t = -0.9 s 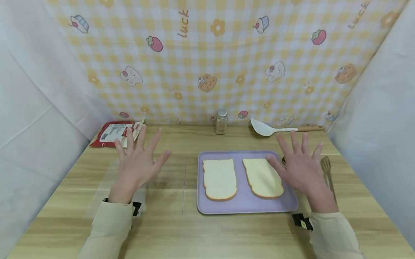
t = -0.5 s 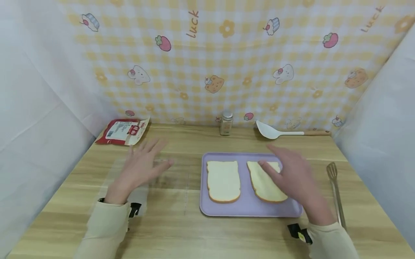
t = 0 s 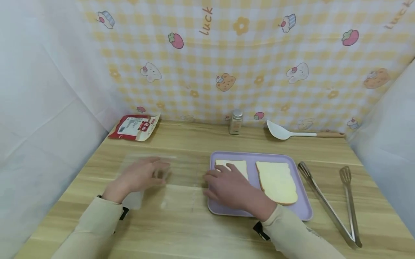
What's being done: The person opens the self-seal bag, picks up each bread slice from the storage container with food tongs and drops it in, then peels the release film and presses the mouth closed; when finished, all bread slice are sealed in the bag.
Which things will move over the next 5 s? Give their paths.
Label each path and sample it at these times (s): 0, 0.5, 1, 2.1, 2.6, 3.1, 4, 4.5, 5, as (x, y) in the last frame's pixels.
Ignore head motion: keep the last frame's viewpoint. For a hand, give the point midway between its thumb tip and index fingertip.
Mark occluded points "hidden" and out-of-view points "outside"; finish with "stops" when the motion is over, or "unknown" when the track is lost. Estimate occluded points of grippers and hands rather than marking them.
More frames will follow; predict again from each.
clear self-seal plastic bag: (157, 183) (157, 183) (157, 182) (160, 179) (157, 172) (157, 172) (159, 176) stops
left hand: (165, 175) (164, 181) (164, 179) (164, 173) (155, 163) (152, 166) (155, 170) stops
right hand: (202, 186) (190, 182) (188, 182) (189, 184) (189, 183) (189, 183) (188, 184) (189, 184) (211, 167)

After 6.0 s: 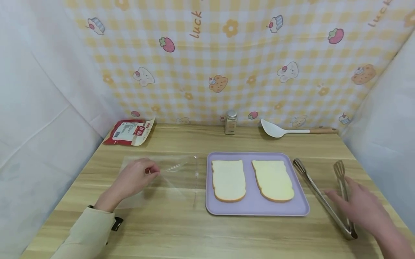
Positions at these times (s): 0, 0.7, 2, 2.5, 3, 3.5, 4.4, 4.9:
metal food tongs: (331, 198) (332, 196) (318, 185) (294, 189) (257, 202) (245, 207) (245, 201) (244, 199)
right hand: (337, 183) (336, 192) (321, 188) (294, 195) (262, 207) (248, 212) (250, 204) (248, 200)

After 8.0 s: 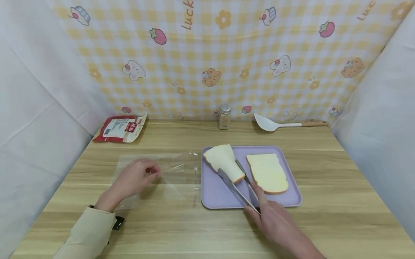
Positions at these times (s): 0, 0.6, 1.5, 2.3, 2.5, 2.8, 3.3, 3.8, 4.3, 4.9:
white bread slice: (224, 163) (225, 162) (214, 163) (200, 174) (198, 176) (196, 176) (190, 178) (183, 179) (173, 178) (169, 177)
metal food tongs: (244, 191) (247, 189) (241, 186) (229, 191) (228, 191) (227, 191) (222, 188) (215, 188) (205, 185) (201, 184)
left hand: (156, 176) (156, 174) (155, 170) stops
right hand: (247, 196) (249, 196) (246, 195) (236, 199) (235, 199) (235, 198) (230, 195) (223, 193) (213, 189) (208, 188)

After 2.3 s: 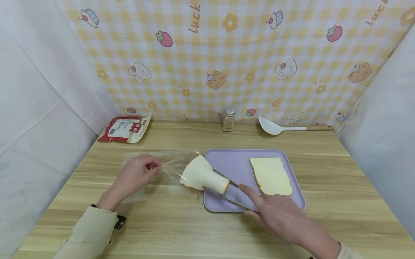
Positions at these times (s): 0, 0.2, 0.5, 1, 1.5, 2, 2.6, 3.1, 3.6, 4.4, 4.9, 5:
white bread slice: (203, 176) (201, 178) (200, 178) (194, 180) (186, 180) (176, 179) (172, 178) (169, 178) (164, 180) (161, 181) stops
metal food tongs: (232, 194) (231, 194) (230, 193) (225, 191) (218, 190) (209, 187) (204, 186) (200, 185) (194, 185) (190, 185) stops
right hand: (239, 202) (238, 202) (238, 202) (233, 198) (226, 196) (217, 192) (212, 191) (207, 190) (201, 189) (197, 189) stops

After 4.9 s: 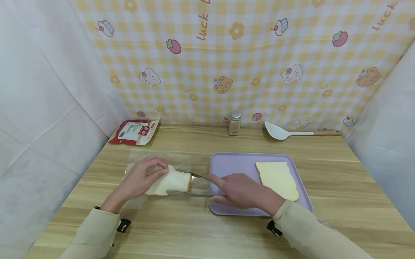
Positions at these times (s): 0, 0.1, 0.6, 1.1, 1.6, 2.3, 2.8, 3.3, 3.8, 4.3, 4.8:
white bread slice: (169, 181) (168, 181) (167, 181) (164, 183) (161, 185) stops
metal food tongs: (197, 186) (196, 186) (195, 185) (191, 185) (188, 186) (181, 185) (181, 184) (187, 182) (206, 180) (252, 176) (289, 189)
right hand: (204, 189) (203, 190) (201, 189) (196, 189) (193, 189) (186, 187) (185, 186) (191, 183) (211, 183) (257, 182) (296, 196)

